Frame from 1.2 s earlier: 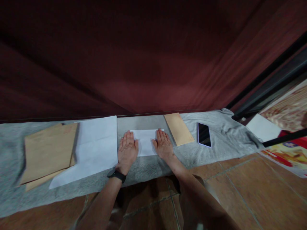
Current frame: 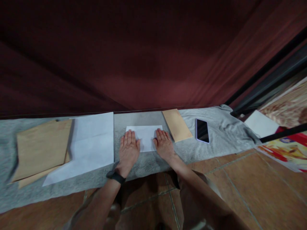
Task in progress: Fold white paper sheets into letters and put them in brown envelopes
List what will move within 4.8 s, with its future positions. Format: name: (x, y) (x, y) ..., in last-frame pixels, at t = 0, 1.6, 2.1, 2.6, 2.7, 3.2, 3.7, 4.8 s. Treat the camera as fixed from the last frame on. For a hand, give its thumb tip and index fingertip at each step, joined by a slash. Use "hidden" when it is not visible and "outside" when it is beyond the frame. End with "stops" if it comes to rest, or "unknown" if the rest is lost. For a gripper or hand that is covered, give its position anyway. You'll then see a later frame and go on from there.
folded white paper sheet: (144, 139) (151, 123) (144, 138) (146, 144) stops
left hand: (139, 141)/(134, 132) (125, 128)/(124, 124) (133, 142)/(129, 130) (134, 143)/(130, 130) (133, 143)/(128, 129) (152, 143)/(147, 133) (143, 144)/(136, 134) (142, 144)/(140, 133)
right hand: (154, 139)/(156, 131) (161, 130)/(156, 126) (166, 135)/(167, 130) (148, 143)/(145, 135) (146, 144)/(146, 135) (148, 146)/(145, 135) (155, 141)/(157, 132) (151, 141)/(151, 132)

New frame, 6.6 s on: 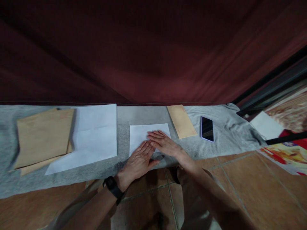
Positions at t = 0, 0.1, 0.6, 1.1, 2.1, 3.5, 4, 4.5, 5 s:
left hand: (158, 162)/(156, 146) (158, 164)/(157, 147) (148, 146)/(153, 137) (152, 142)/(154, 132) (144, 138)/(141, 126) (152, 140)/(153, 130) (142, 137)/(136, 127) (134, 136)/(129, 126) (134, 135)/(128, 126)
right hand: (152, 143)/(146, 137) (152, 143)/(147, 136) (151, 144)/(148, 134) (149, 167)/(147, 150) (161, 144)/(163, 132) (155, 139)/(155, 130) (160, 138)/(164, 128) (165, 136)/(169, 127) (165, 135)/(165, 133)

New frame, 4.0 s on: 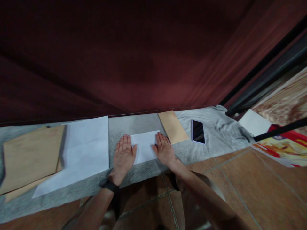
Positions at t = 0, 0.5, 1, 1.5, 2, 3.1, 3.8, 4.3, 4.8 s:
folded white paper sheet: (142, 148) (142, 148) (140, 150) (155, 126) (146, 147) (139, 154) stops
left hand: (135, 147)/(129, 137) (127, 147)/(121, 137) (127, 146)/(120, 137) (123, 136)/(121, 132) (130, 139)/(128, 134) (132, 148)/(133, 142) (142, 178)/(148, 160) (126, 175)/(136, 162) (121, 172)/(139, 162)
right hand: (153, 146)/(157, 135) (158, 143)/(161, 134) (158, 142)/(158, 140) (169, 130)/(165, 129) (146, 164)/(138, 161) (148, 169)/(142, 163) (156, 169)/(144, 161) (159, 160)/(148, 157) (160, 160)/(149, 156)

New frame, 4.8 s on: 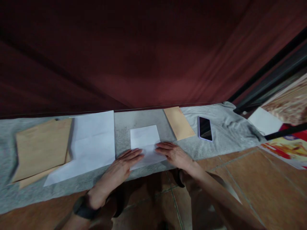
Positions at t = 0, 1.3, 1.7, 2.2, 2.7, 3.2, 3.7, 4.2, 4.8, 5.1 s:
folded white paper sheet: (146, 146) (145, 140) (145, 139) (145, 136) stops
left hand: (127, 165)/(145, 157) (136, 148)/(134, 153) (134, 144)/(134, 149) (134, 139)/(132, 141) (133, 135)/(130, 137) (133, 135)/(130, 136) (146, 136)/(143, 129) (143, 139)/(137, 130) (140, 141)/(134, 131) (140, 140)/(135, 131)
right hand: (166, 155)/(155, 151) (159, 143)/(160, 147) (158, 140)/(160, 144) (157, 134)/(160, 138) (156, 131)/(159, 132) (144, 138)/(146, 129) (147, 139)/(146, 130) (150, 136)/(152, 127) (146, 139)/(146, 129) (145, 141)/(143, 132)

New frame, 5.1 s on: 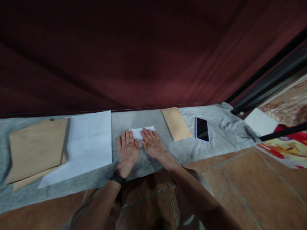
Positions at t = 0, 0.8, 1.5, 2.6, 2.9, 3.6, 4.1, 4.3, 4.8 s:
left hand: (137, 141)/(132, 132) (138, 142)/(133, 132) (142, 140)/(140, 131) (142, 145)/(136, 134) (153, 152)/(143, 135) (131, 135)/(130, 133) (135, 145)/(130, 135) (134, 145)/(132, 136) (152, 147)/(147, 134)
right hand: (142, 142)/(141, 133) (153, 138)/(153, 129) (146, 140)/(145, 131) (156, 138)/(154, 138) (151, 138)/(150, 137) (152, 136)/(150, 135) (154, 138)/(152, 130) (142, 147)/(139, 139) (144, 152)/(140, 140)

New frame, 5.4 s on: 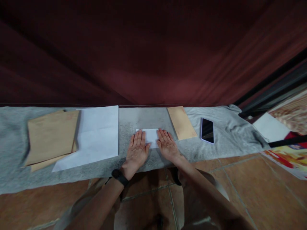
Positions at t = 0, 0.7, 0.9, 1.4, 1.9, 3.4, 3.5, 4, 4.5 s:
left hand: (149, 144)/(144, 133) (146, 145)/(143, 134) (146, 145)/(147, 134) (146, 146)/(145, 134) (143, 146)/(142, 134) (140, 142)/(138, 131) (139, 141)/(137, 131) (138, 137)/(135, 127) (140, 136)/(136, 130)
right hand: (159, 142)/(158, 131) (148, 150)/(146, 140) (150, 150)/(147, 140) (154, 148)/(152, 137) (160, 146)/(158, 135) (161, 138)/(162, 129) (160, 138)/(161, 129) (149, 151)/(150, 137) (147, 151)/(147, 138)

